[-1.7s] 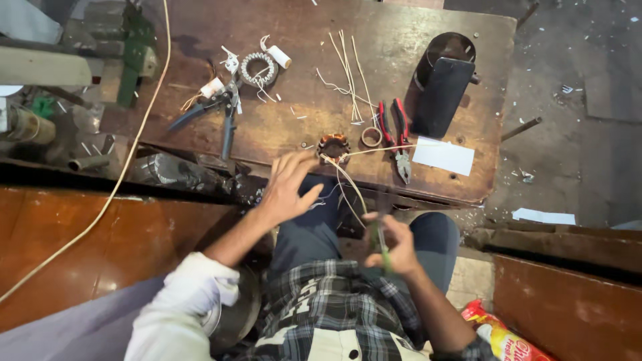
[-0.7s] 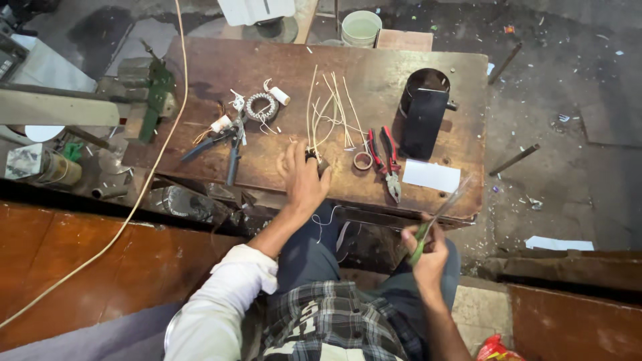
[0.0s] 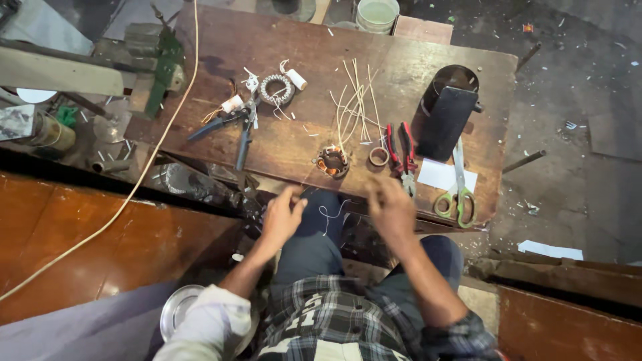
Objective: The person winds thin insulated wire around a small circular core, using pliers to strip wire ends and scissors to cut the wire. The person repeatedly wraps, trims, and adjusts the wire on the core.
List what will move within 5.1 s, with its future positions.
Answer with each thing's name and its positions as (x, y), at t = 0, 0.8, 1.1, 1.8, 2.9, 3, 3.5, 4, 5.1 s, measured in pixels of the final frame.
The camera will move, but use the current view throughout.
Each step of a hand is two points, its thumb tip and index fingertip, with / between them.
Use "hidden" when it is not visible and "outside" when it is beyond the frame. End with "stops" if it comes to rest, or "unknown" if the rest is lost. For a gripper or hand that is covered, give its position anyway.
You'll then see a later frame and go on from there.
copper-wound circular core with cream leads: (333, 161) (333, 161) (333, 161) (327, 155) (315, 155) stops
thin copper wire strand: hidden (340, 203) (340, 206) hidden hidden hidden hidden (369, 198) (487, 183)
left hand: (305, 202)/(297, 188) (313, 198)/(312, 179) (324, 192)/(326, 170) (337, 176)/(335, 164) (305, 178)/(305, 164) (320, 181)/(320, 165) (326, 176)/(322, 171) (325, 217)/(334, 204) (469, 183)/(468, 195)
right hand: (371, 189)/(375, 179) (344, 218)/(345, 213) (345, 226)/(347, 221) (367, 216)/(369, 207) (350, 183)/(355, 167) (349, 180)/(354, 163) (367, 170)/(366, 167) (412, 154)/(407, 145) (499, 204)/(500, 187)

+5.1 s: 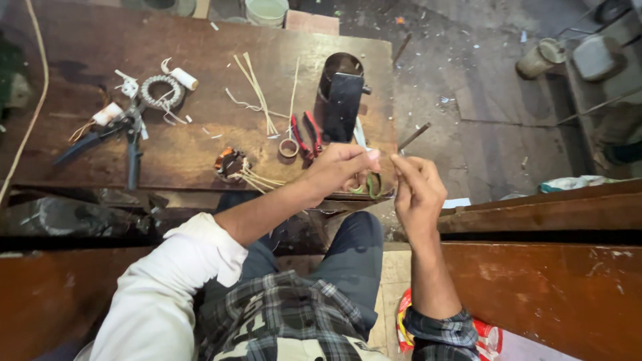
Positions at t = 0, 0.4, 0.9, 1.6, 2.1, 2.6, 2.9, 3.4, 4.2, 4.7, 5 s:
copper-wound circular core with cream leads: (232, 164) (232, 164) (232, 164) (232, 164) (232, 164) (232, 164) (229, 170) (240, 153) (218, 169) stops
thin copper wire strand: (387, 155) (380, 173) (374, 176) (370, 174) (366, 171) (373, 138) (350, 209) (362, 211) (247, 199) (313, 244) (306, 218)
left hand: (374, 159)/(376, 170) (372, 174)/(372, 178) (359, 175)/(363, 170) (356, 176)/(362, 171) (355, 174)/(359, 169) (272, 281)/(275, 270) (216, 173)/(228, 152) (227, 152)/(216, 144) (208, 195)/(197, 186) (302, 228)/(309, 218) (313, 225)/(326, 226)
right hand: (401, 172)/(398, 157) (380, 183)/(390, 161) (378, 186)/(382, 179) (369, 187)/(369, 181) (376, 183)/(375, 184) (415, 141)/(435, 105) (383, 177)/(381, 168) (400, 211)/(396, 204) (261, 195)/(259, 190) (332, 253)/(322, 250) (360, 275)/(344, 258)

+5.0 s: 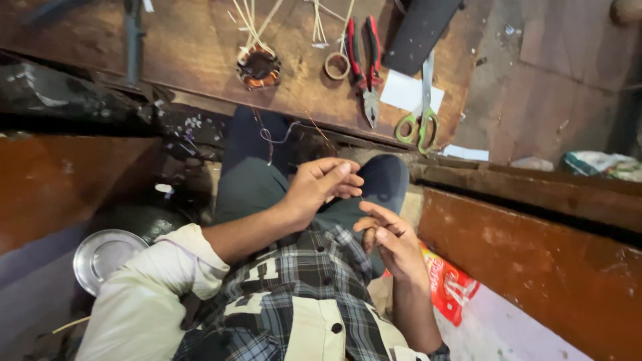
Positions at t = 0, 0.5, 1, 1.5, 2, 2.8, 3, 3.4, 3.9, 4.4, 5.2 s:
thin copper wire strand: (336, 155) (375, 201) (377, 194) (383, 191) (380, 189) (371, 182) (366, 195) (366, 177) (364, 153) (353, 144) (340, 166)
left hand: (344, 166)/(356, 169) (351, 172)/(365, 172) (355, 173)/(366, 173) (357, 173)/(367, 170) (356, 174)/(364, 170) (355, 184)/(360, 173) (356, 187)/(359, 178) (327, 182)/(323, 167) (224, 162)/(234, 170) (278, 227)/(276, 193) (314, 239)/(320, 213)
right hand: (381, 231)/(365, 207) (400, 241)/(394, 211) (416, 208)/(392, 195) (431, 197)/(406, 182) (411, 203)/(403, 183) (391, 207)/(396, 187) (380, 209)/(385, 187) (379, 195)/(378, 185) (388, 166)/(393, 154) (378, 158)/(378, 148) (358, 182)/(357, 174)

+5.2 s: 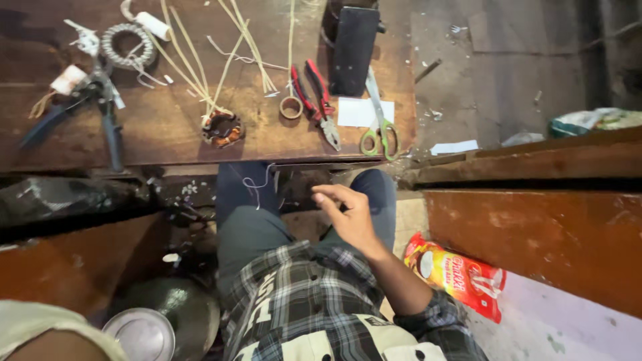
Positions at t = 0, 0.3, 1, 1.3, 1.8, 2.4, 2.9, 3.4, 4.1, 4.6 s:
copper-wound circular core with cream leads: (222, 128) (222, 128) (202, 126) (210, 129) (219, 129) (211, 121) stops
thin copper wire strand: (299, 186) (288, 189) (233, 135) (229, 133) (242, 160) (341, 177) (349, 168) (363, 160) (366, 141) (328, 141)
left hand: (239, 280)/(232, 257) (239, 262)/(232, 245) (224, 147)/(204, 125) (216, 149)/(217, 129) (232, 150)/(226, 127) (317, 220)/(315, 211) (321, 252)/(322, 244) (302, 146)/(300, 133) (250, 167)/(258, 150) (256, 128)/(256, 115)
right hand: (320, 196)/(318, 188) (307, 199)/(305, 191) (240, 134)/(237, 130) (233, 133)/(234, 134) (256, 151)/(248, 151) (374, 195)/(362, 201) (381, 184)/(377, 178) (404, 172)/(403, 167) (412, 144)/(409, 144) (383, 146)/(408, 137)

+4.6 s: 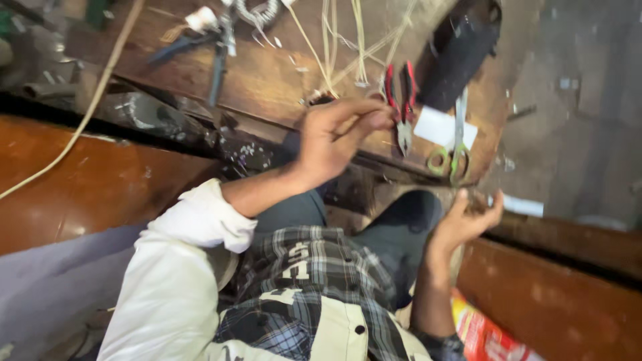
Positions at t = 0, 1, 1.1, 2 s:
thin copper wire strand: (426, 160) (373, 109) (372, 119) (490, 94)
left hand: (380, 120)/(384, 110) (363, 136)/(369, 110) (360, 136)/(364, 122) (367, 117)/(369, 116)
right hand: (471, 189)/(500, 190) (382, 110)/(385, 100) (396, 106)/(397, 97) outside

